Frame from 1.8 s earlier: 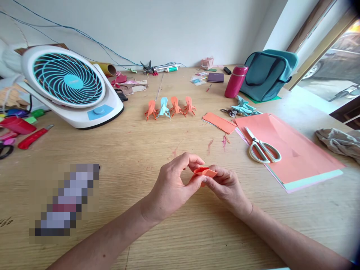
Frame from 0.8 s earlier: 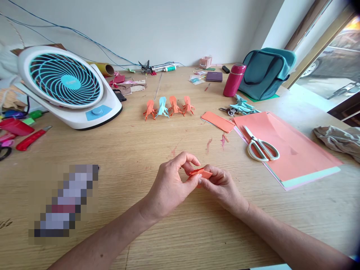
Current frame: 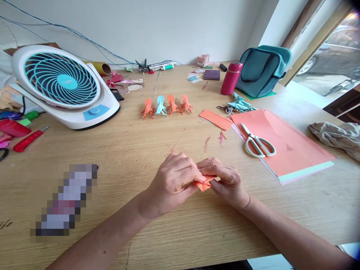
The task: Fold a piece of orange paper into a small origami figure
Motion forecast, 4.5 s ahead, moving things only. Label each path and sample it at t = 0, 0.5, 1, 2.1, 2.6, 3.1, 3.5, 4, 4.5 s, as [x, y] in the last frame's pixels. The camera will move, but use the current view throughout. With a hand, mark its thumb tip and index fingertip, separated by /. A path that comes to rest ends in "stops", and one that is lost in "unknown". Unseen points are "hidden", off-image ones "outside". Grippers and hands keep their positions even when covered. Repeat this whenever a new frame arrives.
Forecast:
small folded orange origami paper: [204, 183] [199, 174] [198, 174] [196, 176] [197, 172] [196, 171] [195, 171] [195, 173] [195, 175]
left hand: [202, 178]/[204, 184] [199, 171]/[196, 172] [196, 166]/[196, 162] [197, 163]/[197, 167] [194, 160]/[188, 172] [198, 165]/[192, 170] [198, 168]/[191, 172] [197, 164]/[190, 172] [194, 159]/[192, 166]
right hand: [202, 177]/[194, 176] [194, 177]/[202, 184] [193, 175]/[202, 180] [192, 175]/[201, 182] [194, 172]/[203, 179] [193, 174]/[200, 180] stops

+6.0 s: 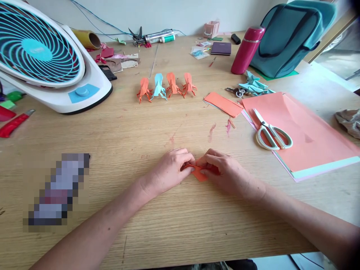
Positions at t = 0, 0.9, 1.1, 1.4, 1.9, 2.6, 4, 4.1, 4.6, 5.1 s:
left hand: [191, 168]/[193, 169] [187, 169]/[192, 171] [189, 169]/[196, 170] [183, 173]/[196, 169] [183, 186]/[191, 168] [182, 186]/[186, 168] [192, 171]/[193, 173] [191, 172]/[192, 173] [187, 169]/[189, 172] [186, 168]/[188, 173]
right hand: [205, 170]/[199, 171] [216, 170]/[202, 174] [215, 172]/[201, 176] [214, 175]/[201, 175] [212, 179]/[197, 173] [213, 178]/[199, 176] [200, 170]/[199, 173] [199, 170]/[198, 172] [197, 170]/[197, 172] [197, 168]/[198, 172]

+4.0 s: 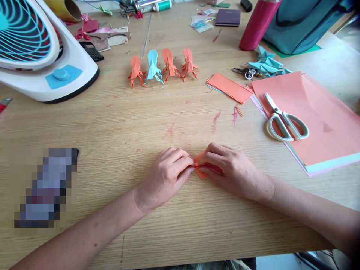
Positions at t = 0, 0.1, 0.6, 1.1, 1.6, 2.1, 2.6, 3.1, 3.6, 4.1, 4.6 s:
left hand: [193, 167]/[194, 169] [192, 167]/[193, 169] [188, 164]/[190, 168] [186, 163]/[188, 169] [186, 163]/[187, 169] [186, 164]/[186, 168] [185, 163]/[187, 167] [184, 176]/[195, 168] stops
right hand: [202, 166]/[201, 168] [201, 165]/[200, 167] [199, 165]/[199, 167] [198, 163]/[200, 167] [198, 164]/[200, 168] [199, 163]/[203, 167] [200, 162]/[204, 168] [201, 163]/[205, 167] [202, 163]/[204, 167] [211, 174]/[201, 170] [214, 173]/[202, 169]

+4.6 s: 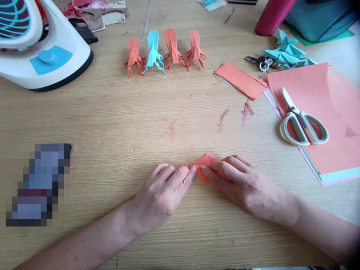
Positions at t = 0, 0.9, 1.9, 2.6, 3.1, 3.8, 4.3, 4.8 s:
small folded orange origami paper: [204, 167] [205, 166] [207, 168] [215, 174] [216, 185] [218, 181] [222, 185] [220, 190]
left hand: [185, 181]/[197, 168] [181, 180]/[197, 168] [191, 171]/[195, 168] [201, 167]/[202, 168] [211, 169]/[211, 171] [220, 172]/[211, 177] [224, 177]/[214, 179] [225, 174]/[209, 185]
right hand: [219, 179]/[205, 173] [224, 182]/[208, 174] [222, 178]/[211, 175] [219, 174]/[208, 160] [217, 183]/[214, 174] [216, 183]/[209, 170] [222, 195]/[221, 187] [217, 197]/[227, 199]

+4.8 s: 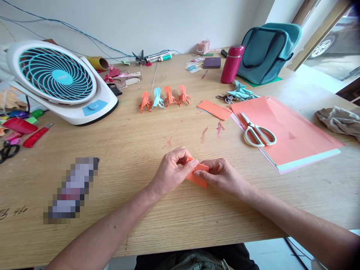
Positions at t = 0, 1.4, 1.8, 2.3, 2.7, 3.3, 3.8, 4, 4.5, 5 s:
small folded orange origami paper: [197, 172] [198, 164] [199, 166] [190, 179] [191, 179] [195, 179] [197, 179] stops
left hand: [198, 161]/[190, 169] [204, 166]/[197, 170] [201, 168]/[193, 175] [193, 180]/[190, 180] [191, 182]/[195, 169] [194, 182]/[197, 173] [194, 181]/[199, 180] [193, 181]/[197, 184] [195, 179]/[197, 187] [197, 179]/[200, 184]
right hand: [194, 174]/[205, 182] [202, 163]/[205, 168] [200, 164]/[204, 169] [201, 170]/[197, 166] [203, 176]/[196, 175] [203, 177]/[196, 170] [204, 178]/[202, 180] [205, 179]/[204, 184] [211, 189]/[207, 192] [210, 183]/[209, 188]

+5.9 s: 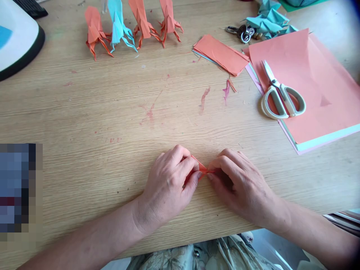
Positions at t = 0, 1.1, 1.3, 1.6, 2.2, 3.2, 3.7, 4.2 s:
small folded orange origami paper: [201, 169] [204, 169] [204, 169] [203, 169] [201, 168] [199, 173] [203, 177] [207, 171]
left hand: [196, 169]/[196, 174] [198, 169]/[197, 175] [198, 169]/[198, 175] [199, 168]/[197, 174] [194, 169]/[193, 175] [192, 170]/[197, 175] [195, 172]/[201, 176] [202, 173]/[201, 175]
right hand: [214, 172]/[212, 177] [222, 187]/[208, 177] [222, 187]/[208, 179] [221, 188]/[208, 178] [220, 187]/[208, 179] [221, 189]/[210, 182] [223, 180]/[211, 177] [217, 176]/[211, 178]

